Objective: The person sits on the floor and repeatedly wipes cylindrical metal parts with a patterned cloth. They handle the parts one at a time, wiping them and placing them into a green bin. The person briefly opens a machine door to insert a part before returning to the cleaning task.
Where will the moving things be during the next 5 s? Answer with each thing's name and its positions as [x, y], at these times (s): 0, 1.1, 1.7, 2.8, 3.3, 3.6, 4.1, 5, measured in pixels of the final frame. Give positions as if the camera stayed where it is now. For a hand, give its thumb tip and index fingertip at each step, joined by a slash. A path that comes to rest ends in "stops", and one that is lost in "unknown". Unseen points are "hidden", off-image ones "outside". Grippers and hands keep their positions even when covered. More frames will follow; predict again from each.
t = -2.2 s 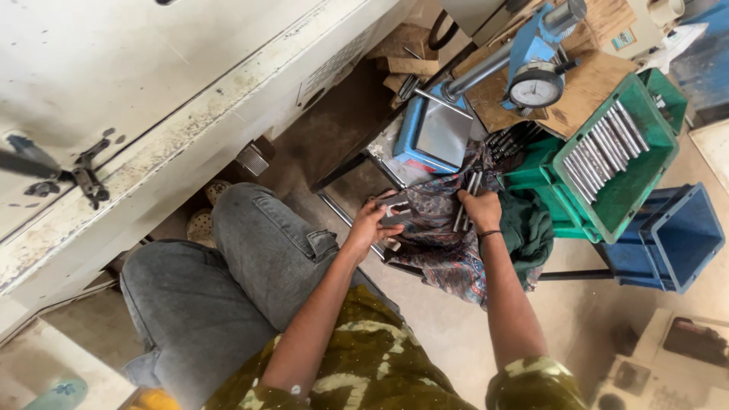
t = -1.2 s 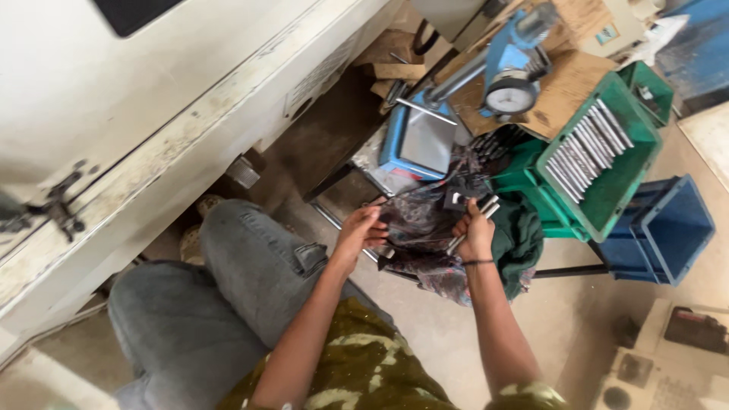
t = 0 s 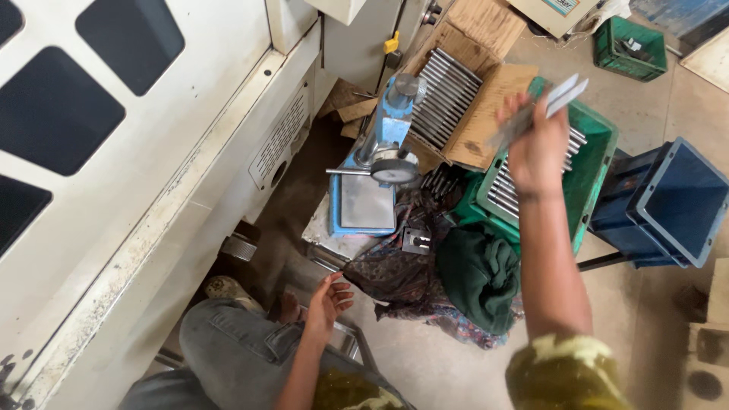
pair of shiny machined steel rods: [538, 112] [407, 131] hidden hidden hidden hidden hidden hidden
steel rod with stepped tip: hidden hidden hidden hidden hidden hidden [509, 219] [350, 348]
steel rod with stepped tip: hidden hidden hidden hidden hidden hidden [520, 220] [361, 346]
left hand: [326, 280]/[340, 275] [327, 271]/[340, 272] [326, 270]/[338, 272] [338, 272]/[356, 271] [340, 273]/[360, 272] [339, 277]/[360, 274] [355, 286]/[372, 280] [357, 356]/[334, 303]
right hand: [546, 101]/[541, 94] [406, 139]/[410, 126] [415, 130]/[412, 128] [533, 133]/[534, 125] [531, 146]/[537, 137] [519, 159]/[538, 147] [508, 205]/[508, 184] [341, 337]/[338, 319]

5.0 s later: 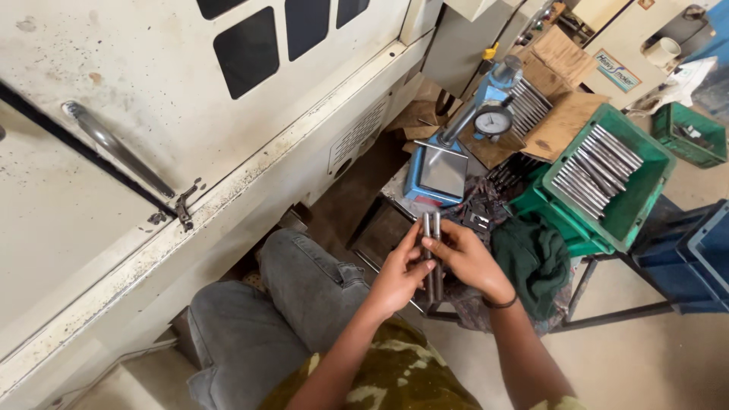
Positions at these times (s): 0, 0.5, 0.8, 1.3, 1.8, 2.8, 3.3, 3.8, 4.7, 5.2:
steel rod with stepped tip: [427, 257] [413, 260] [397, 250] [399, 251] [394, 252] [387, 252] [361, 244] [408, 292] [384, 259] [349, 259]
steel rod with stepped tip: [437, 257] [422, 259] [406, 247] [408, 247] [402, 247] [399, 239] [407, 237] [425, 277] [416, 267] [382, 258]
left hand: [432, 266]/[419, 223] [421, 264]/[409, 220] [405, 251]/[397, 219] [409, 254]/[400, 221] [393, 246]/[389, 222] [381, 239]/[384, 229] [380, 246]/[383, 234] [422, 292]/[422, 273] [411, 267]/[417, 253] [376, 261]/[391, 249]
right hand: [426, 242]/[423, 232] [440, 226]/[433, 209] [426, 248]/[417, 230] [424, 255]/[418, 234] [419, 264]/[410, 231] [418, 272]/[416, 238] [446, 239]/[432, 234] [405, 272]/[398, 263] [429, 285]/[414, 270] [401, 274]/[387, 258]

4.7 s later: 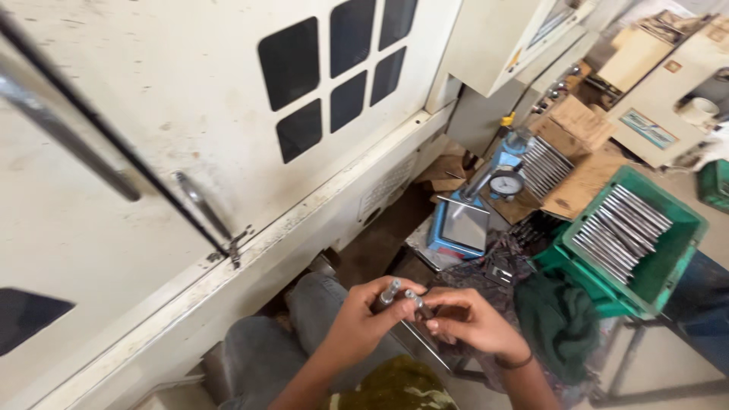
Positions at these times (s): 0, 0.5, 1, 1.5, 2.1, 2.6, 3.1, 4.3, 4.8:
steel rod with stepped tip: [387, 296] [353, 295] [341, 291] [358, 281] [383, 342] [373, 270] [359, 261] [390, 292] [398, 324]
steel rod with stepped tip: [419, 305] [387, 296] [374, 290] [407, 285] [430, 327] [418, 293] [414, 282] [413, 286] [421, 284]
left hand: [411, 305]/[418, 291] [378, 298]/[393, 287] [365, 291]/[374, 294] [385, 288]/[408, 269] [419, 337]/[431, 311] [405, 276]/[424, 261] [383, 266]/[387, 239] [370, 267]/[386, 245] [404, 326]/[412, 311]
right hand: [431, 324]/[417, 308] [404, 311]/[391, 296] [388, 309]/[372, 297] [409, 302]/[397, 300] [416, 327]/[408, 300] [430, 296]/[403, 303] [420, 293]/[405, 283] [410, 303]/[390, 309] [399, 321]/[391, 301]

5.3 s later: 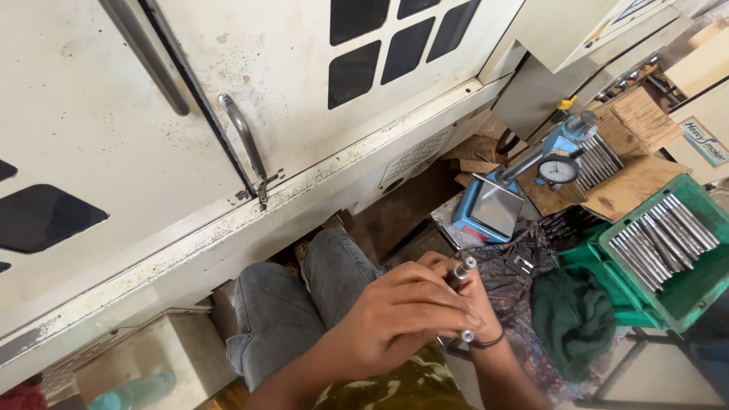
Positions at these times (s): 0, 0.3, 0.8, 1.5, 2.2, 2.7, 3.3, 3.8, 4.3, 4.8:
steel rod with stepped tip: [453, 333] [421, 269] [375, 239] [314, 220] [348, 266] [317, 242] [308, 260] [303, 250] [310, 251] [304, 247]
steel rod with stepped tip: [460, 274] [437, 248] [405, 247] [374, 232] [387, 257] [371, 246] [369, 252] [366, 254] [367, 252] [365, 240]
left hand: [451, 329]/[470, 323] [430, 272]/[439, 253] [372, 211]/[385, 207] [346, 214]/[344, 201] [389, 257]/[385, 242] [355, 233]/[359, 212] [349, 240]/[337, 211] [345, 230]/[328, 219] [353, 235]/[335, 223] [339, 228]/[335, 206]
right hand: [427, 292]/[427, 288] [419, 281]/[412, 274] [393, 255]/[382, 261] [376, 247]/[365, 220] [377, 254]/[366, 241] [383, 261]/[372, 251] [387, 255]/[360, 255] [383, 259]/[357, 254] [371, 264]/[365, 244] [376, 252]/[364, 234]

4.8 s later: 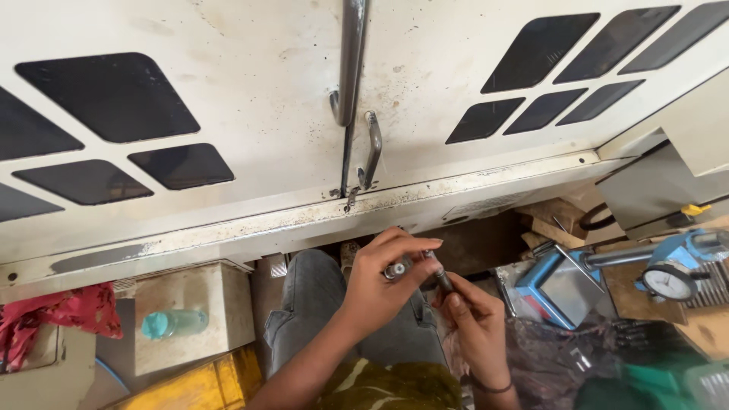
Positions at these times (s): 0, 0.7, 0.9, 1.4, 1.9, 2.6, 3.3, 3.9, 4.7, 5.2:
steel rod with stepped tip: [394, 271] [396, 253] [397, 267] [412, 271] [386, 263] [274, 300] [262, 304] [312, 278] [327, 278] [373, 279]
steel rod with stepped tip: [442, 278] [449, 282] [449, 284] [458, 285] [440, 289] [376, 290] [343, 286] [396, 257] [414, 270] [416, 243]
left hand: [435, 266]/[438, 243] [433, 247]/[449, 242] [415, 235]/[434, 227] [410, 235]/[425, 231] [393, 237]/[407, 244] [314, 293]/[318, 281] [295, 297]/[301, 282] [345, 264]/[359, 250] [365, 270]/[384, 259] [386, 271]/[392, 263]
right hand: [451, 294]/[443, 270] [465, 288]/[436, 274] [467, 289]/[435, 282] [475, 290]/[444, 281] [453, 292]/[426, 286] [422, 302]/[405, 275] [389, 253]/[343, 282] [448, 225]/[406, 256] [470, 236]/[417, 259] [450, 230]/[405, 225]

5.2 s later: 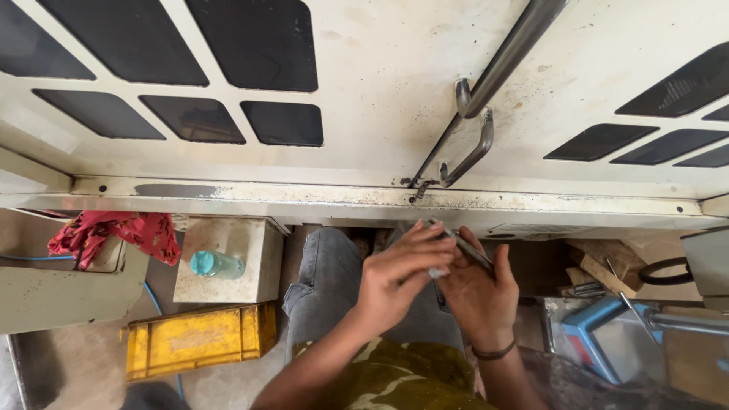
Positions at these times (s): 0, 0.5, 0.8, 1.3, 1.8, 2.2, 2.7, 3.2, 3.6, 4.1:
steel rod with stepped tip: [426, 272] [414, 267] [398, 253] [432, 257] [444, 248] [408, 157] [439, 137] [386, 141] [239, 142] [129, 159]
steel rod with stepped tip: [469, 249] [472, 254] [470, 261] [460, 282] [464, 278] [485, 272] [485, 272] [480, 259] [439, 203] [297, 42]
white sliding machine door with long handle: [296, 63] [296, 63] [296, 63] [296, 63] [296, 63] [296, 63] [295, 46] [255, 42] [88, 44] outside
white sliding machine door with short handle: [649, 102] [649, 102] [649, 102] [649, 102] [649, 102] [649, 102] [649, 102] [671, 120] [711, 87] [565, 146]
left hand: [440, 268]/[449, 263] [431, 267]/[432, 254] [396, 236]/[413, 218] [450, 252]/[445, 244] [457, 241]/[465, 246] [411, 129]/[416, 110] [466, 102]/[445, 131] [404, 106]/[394, 131] [229, 103]/[250, 125] [74, 125]/[124, 147]
right hand: [508, 246]/[463, 229] [523, 253]/[471, 241] [522, 256]/[472, 249] [442, 276]/[434, 265] [449, 263]/[437, 250] [498, 275]/[466, 264] [521, 275]/[469, 267] [511, 259]/[460, 254] [470, 192]/[417, 201] [304, 15]/[301, 30]

